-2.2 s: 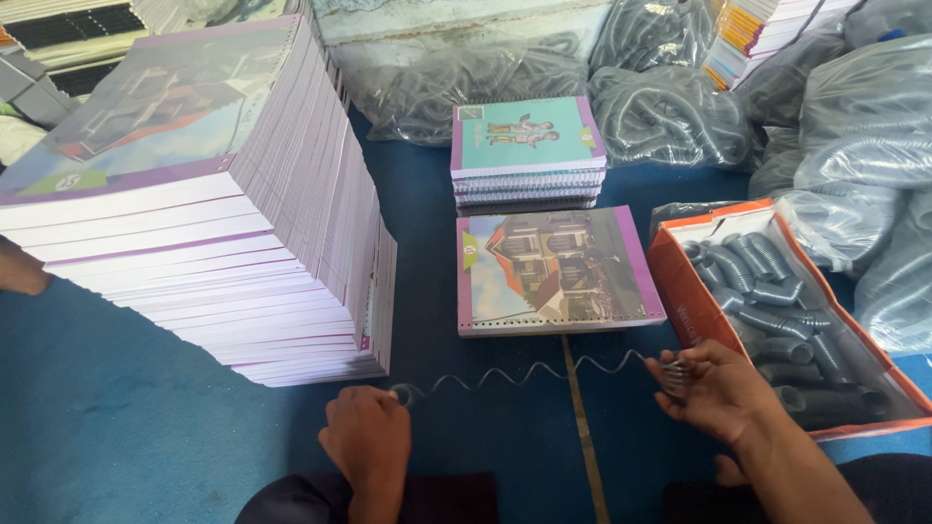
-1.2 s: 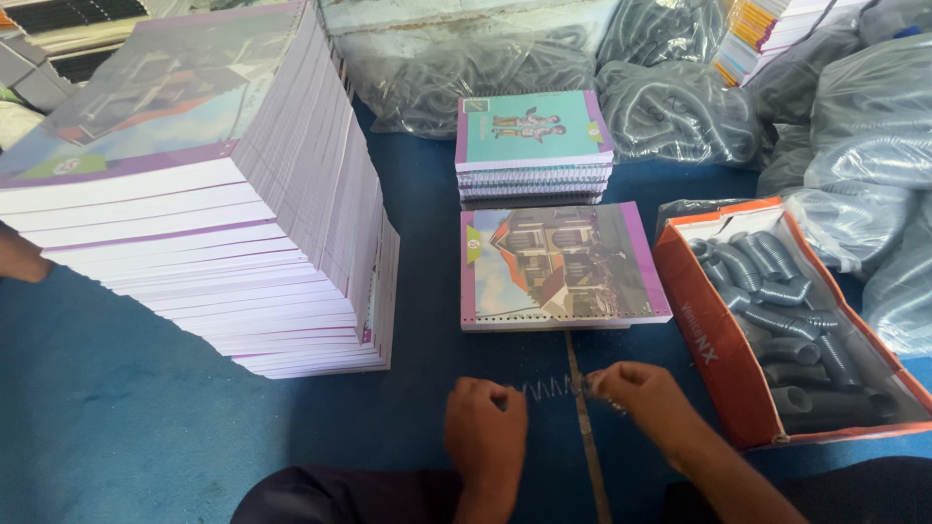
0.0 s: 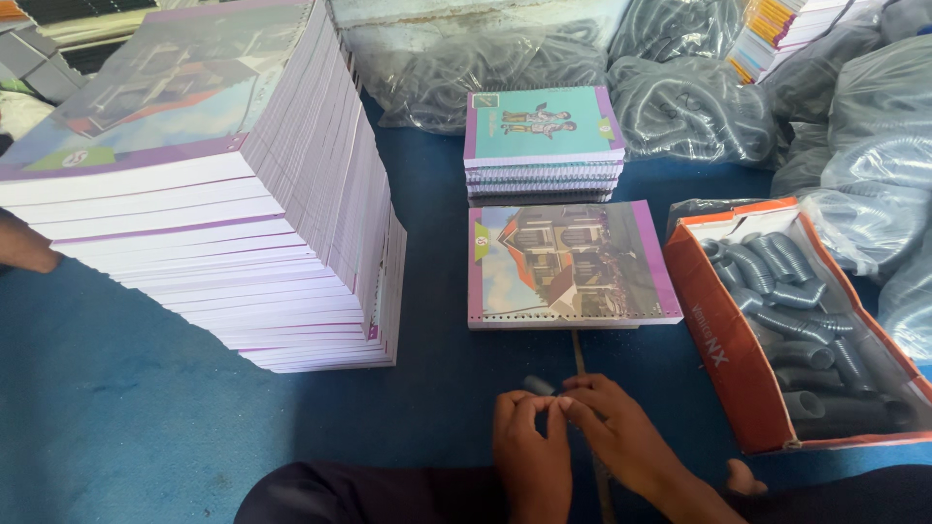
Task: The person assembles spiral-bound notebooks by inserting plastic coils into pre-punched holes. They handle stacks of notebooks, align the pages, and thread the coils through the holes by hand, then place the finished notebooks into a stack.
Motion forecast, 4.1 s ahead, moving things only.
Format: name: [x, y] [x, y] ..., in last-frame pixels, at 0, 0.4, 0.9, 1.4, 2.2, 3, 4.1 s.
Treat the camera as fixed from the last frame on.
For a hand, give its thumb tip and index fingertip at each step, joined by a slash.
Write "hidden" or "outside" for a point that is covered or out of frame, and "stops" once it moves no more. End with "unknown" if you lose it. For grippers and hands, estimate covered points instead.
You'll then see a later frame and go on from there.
clear plastic spiral coil: [550, 393] [567, 388] [569, 395] [561, 399] [572, 395] [567, 398] [609, 369]
left hand: [560, 401]/[549, 404] [563, 413]/[568, 395] [545, 397]/[544, 389] [529, 394]/[524, 392] [534, 391]/[535, 371] [533, 392]/[527, 390] [437, 384]/[435, 395]
right hand: [567, 405]/[558, 397] [577, 391]/[564, 392] [584, 392]/[568, 401] [577, 399]/[569, 414] [589, 391]/[579, 408] [587, 393]/[575, 407] [696, 352]/[691, 353]

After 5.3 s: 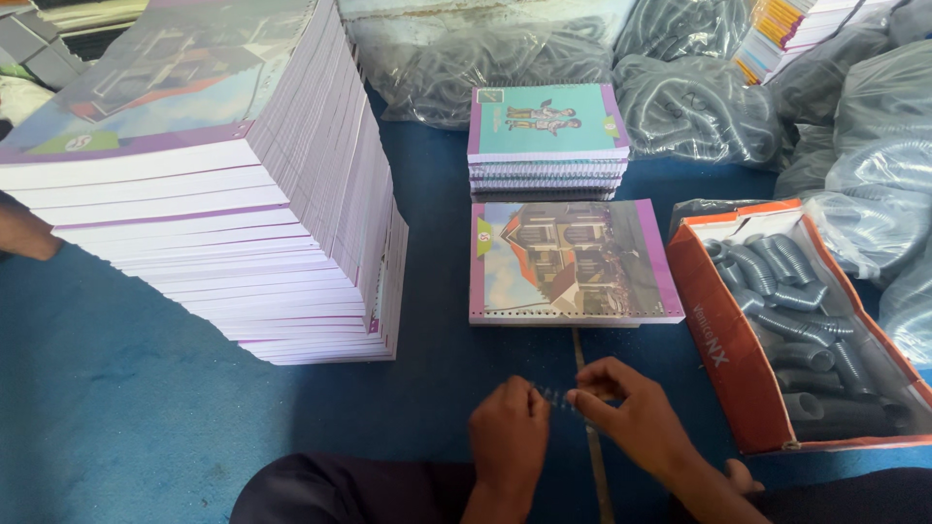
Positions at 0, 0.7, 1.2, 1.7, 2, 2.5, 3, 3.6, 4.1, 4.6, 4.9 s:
clear plastic spiral coil: [561, 399] [569, 392] [580, 389] [600, 368] [606, 358] [601, 339] [587, 336] [567, 344] [561, 338] [555, 379] [559, 399]
left hand: [534, 391]/[528, 393] [569, 399]/[551, 364] [557, 399]/[553, 391] [537, 385]/[540, 384] [501, 372]/[501, 374] [397, 358]/[394, 355] [287, 375]/[282, 373] [178, 415]/[180, 412] [236, 387]/[239, 381] [465, 378]/[465, 377] [508, 380]/[508, 381]
right hand: [571, 396]/[577, 385] [573, 391]/[562, 393] [586, 386]/[576, 392] [625, 357]/[608, 368] [664, 343]/[644, 351] [739, 321]/[721, 325] [778, 307]/[759, 306] [789, 309]/[775, 309] [744, 314]/[729, 317] [605, 370]/[589, 373] [577, 391]/[577, 405]

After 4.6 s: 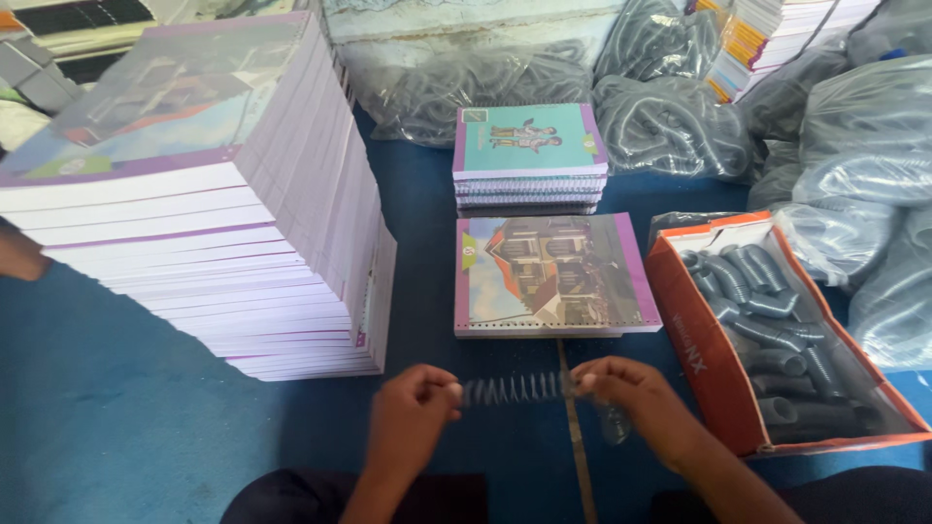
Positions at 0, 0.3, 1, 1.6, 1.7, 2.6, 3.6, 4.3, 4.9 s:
clear plastic spiral coil: [542, 387] [546, 407] [545, 401] [525, 392] [520, 394] [428, 375] [422, 387] [429, 382] [433, 379]
left hand: [454, 388]/[454, 386] [495, 389]/[496, 391] [514, 396]/[519, 387] [493, 407]/[495, 387] [507, 422]/[496, 389] [448, 344]/[460, 333] [460, 330]/[463, 322] [452, 322]/[457, 315] [455, 321]/[462, 317]
right hand: [589, 377]/[574, 381] [563, 399]/[564, 413] [561, 401]/[560, 387] [564, 405]/[559, 382] [558, 408]/[556, 384] [472, 348]/[466, 351] [471, 336]/[463, 342] [474, 333]/[470, 337] [475, 334]/[474, 341]

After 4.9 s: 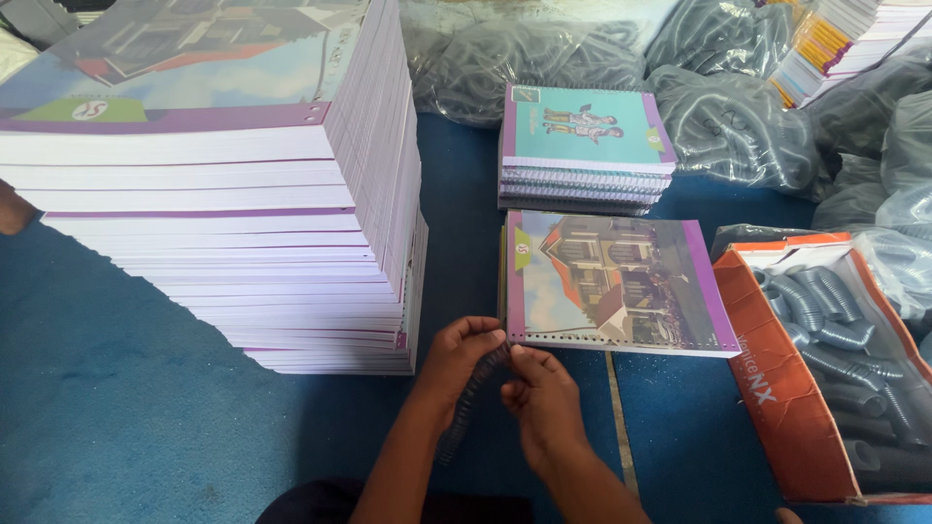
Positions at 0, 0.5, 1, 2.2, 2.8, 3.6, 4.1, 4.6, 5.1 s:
clear plastic spiral coil: [467, 396] [469, 398] [479, 384] [477, 388] [496, 398] [475, 403] stops
left hand: [497, 334]/[501, 328] [503, 334]/[501, 324] [501, 325]/[511, 335] [506, 323]/[512, 343] [505, 323]/[505, 346] [506, 322]/[511, 342] [511, 323]/[508, 348] stops

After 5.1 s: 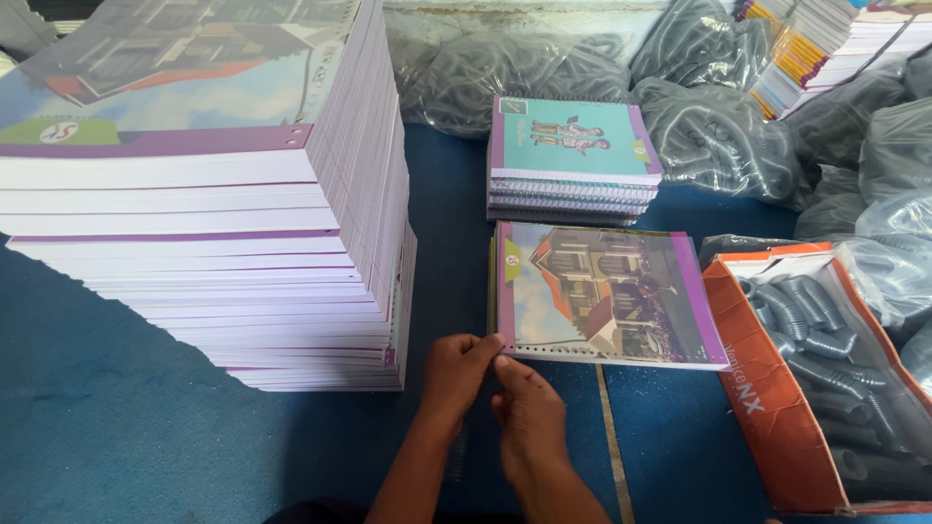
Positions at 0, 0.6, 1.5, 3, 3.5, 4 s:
clear plastic spiral coil: [466, 415] [473, 389] [481, 393] [498, 397] [503, 395] [516, 380]
left hand: [498, 337]/[493, 364] [491, 330]/[495, 345] [500, 356]/[506, 369] [516, 361]/[515, 369] [521, 360]/[518, 372] [524, 385]/[507, 352]
right hand: [503, 360]/[498, 361] [507, 348]/[498, 367] [559, 351]/[552, 362] [546, 388]/[532, 377] [549, 386]/[534, 390] [541, 372]/[539, 392]

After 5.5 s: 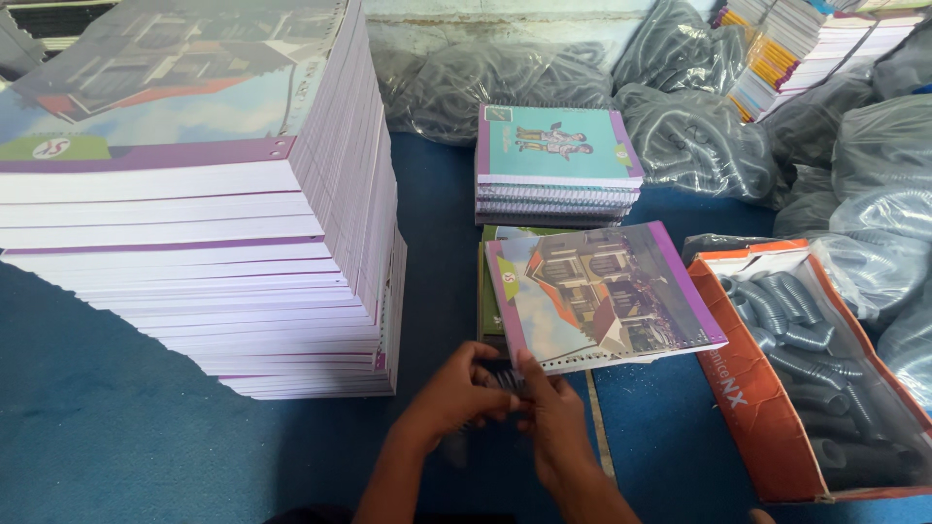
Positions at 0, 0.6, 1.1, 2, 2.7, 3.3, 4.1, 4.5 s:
clear plastic spiral coil: [507, 381] [510, 382] [510, 381] [527, 376] stops
left hand: [516, 400]/[497, 356] [511, 398]/[495, 350] [515, 400]/[501, 349] [516, 387]/[497, 349] [508, 372]/[500, 352] [511, 381]/[494, 345] [512, 382]/[495, 344] [520, 401]/[498, 338]
right hand: [527, 359]/[521, 372] [526, 367]/[519, 380] [539, 357]/[521, 386] [545, 356]/[524, 370] [535, 377]/[529, 368] [553, 368]/[528, 379] [548, 379]/[540, 392] [550, 364]/[534, 376]

